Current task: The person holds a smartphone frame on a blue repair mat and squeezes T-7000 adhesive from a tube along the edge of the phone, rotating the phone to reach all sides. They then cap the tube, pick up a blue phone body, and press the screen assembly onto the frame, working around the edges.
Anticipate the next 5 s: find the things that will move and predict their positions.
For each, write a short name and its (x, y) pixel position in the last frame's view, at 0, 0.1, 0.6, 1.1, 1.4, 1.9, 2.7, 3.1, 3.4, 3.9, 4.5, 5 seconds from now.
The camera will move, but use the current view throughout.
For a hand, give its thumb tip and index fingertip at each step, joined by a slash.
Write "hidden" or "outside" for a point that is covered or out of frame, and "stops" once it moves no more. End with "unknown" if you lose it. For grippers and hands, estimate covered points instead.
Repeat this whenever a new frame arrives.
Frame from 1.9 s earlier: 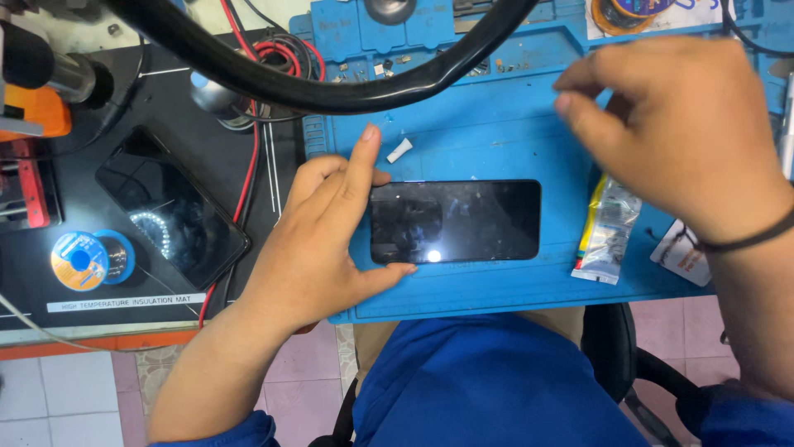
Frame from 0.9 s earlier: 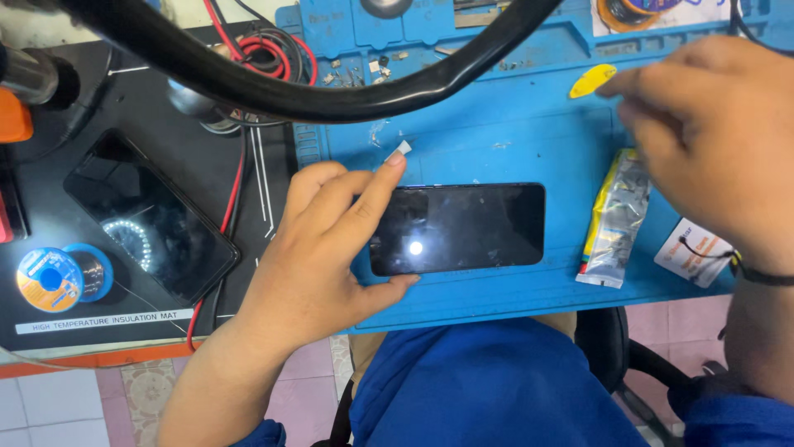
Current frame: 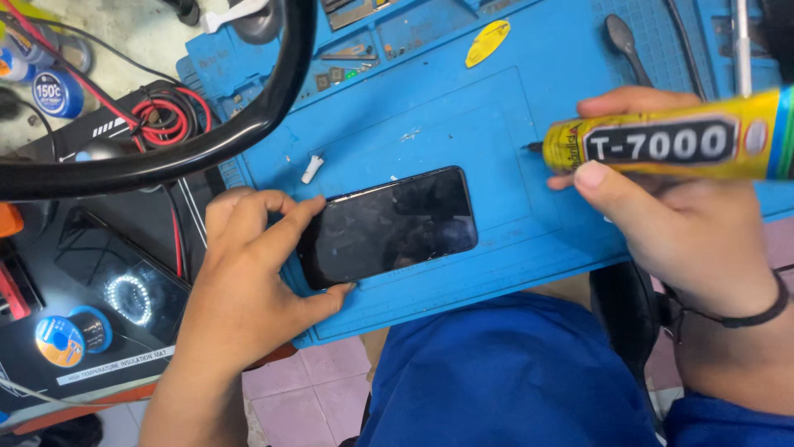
black smartphone: (387, 228) (388, 226) (375, 206) (361, 201) (359, 202) (358, 207) (363, 204) (362, 205) (359, 205) (359, 206) (361, 207) (355, 211)
yellow T-7000 glue tube: (682, 140) (668, 117) (589, 95) (565, 96) (566, 98) (563, 101) (562, 101) (564, 101) (568, 104) (568, 108) (570, 109) (569, 116)
left hand: (339, 297)/(320, 204) (342, 294)/(321, 202) (328, 271)/(304, 181) (317, 262)/(292, 176) (315, 264)/(288, 176) (313, 270)/(284, 183) (318, 269)/(287, 179) (316, 272)/(286, 182) (313, 270)/(283, 182) (307, 273)/(280, 179) (304, 275)/(283, 178) (295, 277)/(278, 186)
right hand: (580, 170)/(588, 111) (572, 157)/(569, 119) (505, 121)/(511, 120) (479, 121)/(490, 114) (480, 119)/(490, 118) (477, 121)/(485, 114) (484, 120)/(490, 117) (484, 122)/(491, 122) (486, 125)/(492, 122) (486, 132)/(493, 131) (490, 138)/(496, 134) (483, 147)/(491, 142)

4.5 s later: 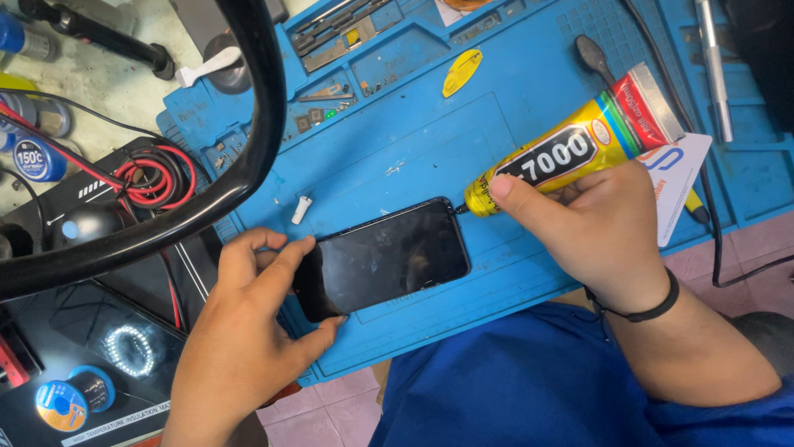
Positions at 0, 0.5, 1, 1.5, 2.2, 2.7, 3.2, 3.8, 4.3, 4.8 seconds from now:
black smartphone: (382, 258) (377, 263) (374, 265) (370, 268) (367, 269) (368, 268) (368, 266) (367, 265) (365, 269) (363, 271)
yellow T-7000 glue tube: (572, 149) (568, 157) (567, 167) (565, 176) (568, 181) (565, 180) (567, 182) (570, 192) stops
left hand: (334, 329)/(308, 239) (326, 331)/(303, 247) (323, 336)/(300, 248) (318, 339)/(297, 251) (314, 341)/(294, 252) (314, 339)/(295, 250) (312, 340)/(293, 251) (308, 342)/(297, 249) (308, 348)/(296, 253) (306, 349)/(295, 253)
right hand: (501, 189)/(505, 183) (495, 198)/(502, 191) (496, 206)/(503, 197) (492, 217)/(501, 206) (494, 217)/(504, 207) (493, 216)/(502, 206) (495, 222)/(503, 209) (497, 230)/(510, 215) (497, 230)/(509, 219) (499, 240)/(511, 222)

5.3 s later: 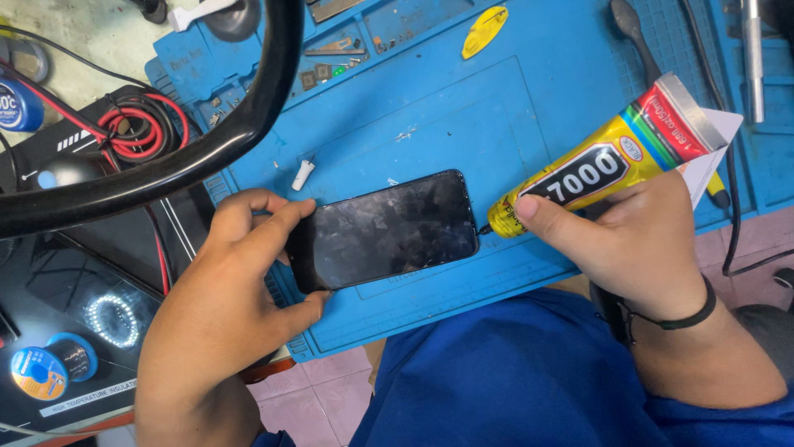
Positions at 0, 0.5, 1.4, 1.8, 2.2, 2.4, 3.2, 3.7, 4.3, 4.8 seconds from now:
black smartphone: (382, 231) (381, 231) (379, 233) (377, 234) (375, 235) (376, 238) (422, 244) (422, 221) (405, 218) (397, 217)
yellow T-7000 glue tube: (602, 165) (598, 173) (593, 187) (604, 178) (639, 163) (645, 186) (570, 298) (605, 220) (649, 169) (626, 159)
left hand: (320, 307)/(311, 208) (320, 307)/(310, 209) (317, 307)/(308, 210) (316, 309)/(307, 211) (315, 311)/(304, 213) (317, 315)/(309, 217) (383, 329)/(344, 243) (425, 312)/(357, 253) (404, 304)/(339, 249) (397, 304)/(331, 250)
right hand: (523, 207)/(534, 190) (524, 213)/(536, 194) (518, 230)/(535, 205) (524, 215)/(542, 197) (554, 182)/(567, 184) (608, 202)/(582, 179) (539, 342)/(542, 319) (582, 247)/(571, 224) (566, 184)/(598, 172) (547, 175)/(578, 159)

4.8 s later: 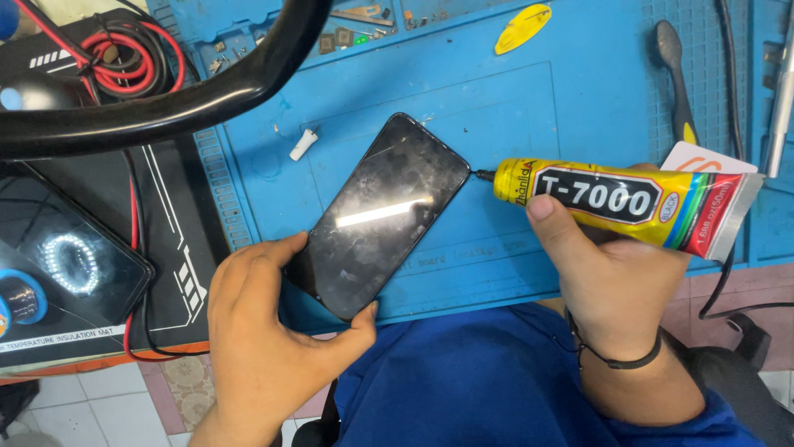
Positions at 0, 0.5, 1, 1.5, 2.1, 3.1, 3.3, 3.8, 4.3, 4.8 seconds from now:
yellow T-7000 glue tube: (620, 201) (611, 203) (605, 208) (607, 207) (598, 208) (612, 248) (612, 235) (602, 228) (592, 221) (594, 224)
left hand: (362, 307)/(301, 240) (359, 301)/(297, 238) (358, 302)/(291, 237) (361, 298)/(295, 234) (362, 298)/(297, 234) (364, 295)/(303, 240) (379, 295)/(317, 245) stops
right hand: (538, 202)/(573, 191) (531, 198)/(565, 191) (529, 203)/(562, 190) (533, 201)/(566, 189) (528, 200)/(557, 191) (533, 237)/(581, 231) (542, 230)/(600, 204) (533, 219)/(583, 206) (528, 211)/(576, 198) (531, 215)/(581, 205)

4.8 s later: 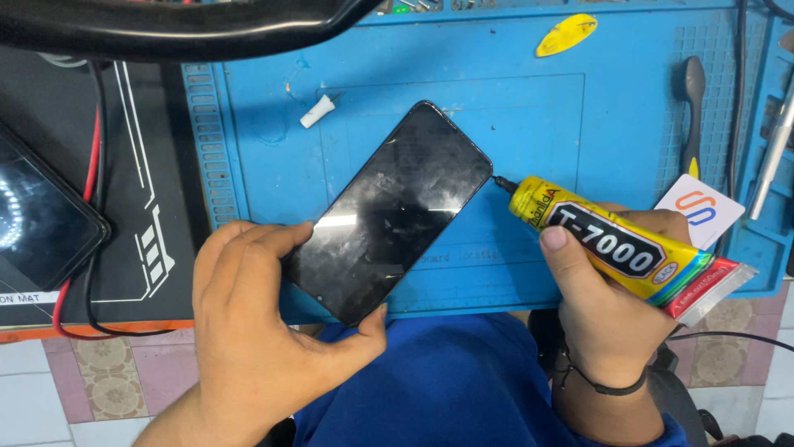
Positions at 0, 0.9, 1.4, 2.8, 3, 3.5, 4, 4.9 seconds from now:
yellow T-7000 glue tube: (622, 248) (608, 266) (613, 264) (604, 270) (595, 273) (595, 284) (591, 289) (590, 295)
right hand: (552, 229)/(607, 226) (542, 248)/(590, 252) (546, 247)/(595, 246) (537, 256)/(587, 258) (533, 262)/(580, 262) (531, 274)/(578, 270) (527, 278)/(575, 275) (524, 286)/(572, 283)

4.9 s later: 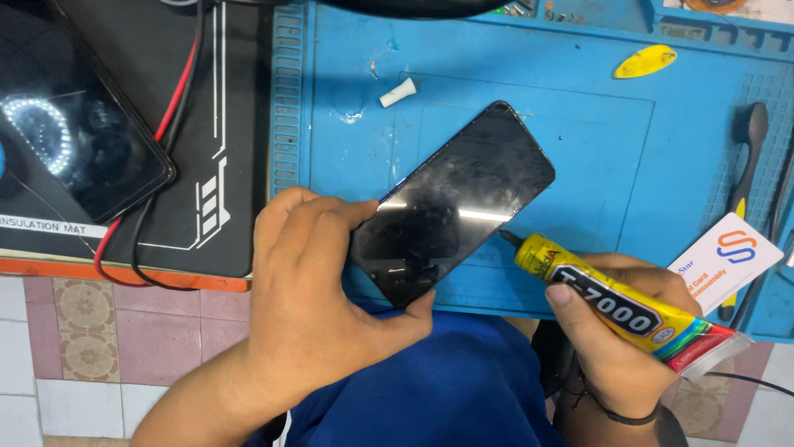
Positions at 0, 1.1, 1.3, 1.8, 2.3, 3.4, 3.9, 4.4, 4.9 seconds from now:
black smartphone: (450, 205) (445, 204) (443, 205) (441, 209) (437, 212) (432, 221) (429, 219) (426, 224) (427, 227)
yellow T-7000 glue tube: (622, 308) (619, 313) (615, 310) (606, 321) (601, 321) (593, 333) (588, 334) (580, 345) (570, 353)
left hand: (416, 289)/(370, 205) (410, 295)/(364, 204) (409, 294)/(362, 204) (398, 303)/(360, 215) (398, 305)/(352, 210) (398, 308)/(347, 218) (397, 312)/(327, 220) (397, 330)/(300, 220) (392, 340)/(324, 242)
right hand: (554, 291)/(604, 294) (554, 291)/(602, 295) (551, 292)/(598, 296) (545, 302)/(587, 303) (541, 302)/(587, 308) (533, 317)/(576, 320) (530, 317)/(569, 319) (519, 326)/(532, 321) (514, 335)/(534, 326)

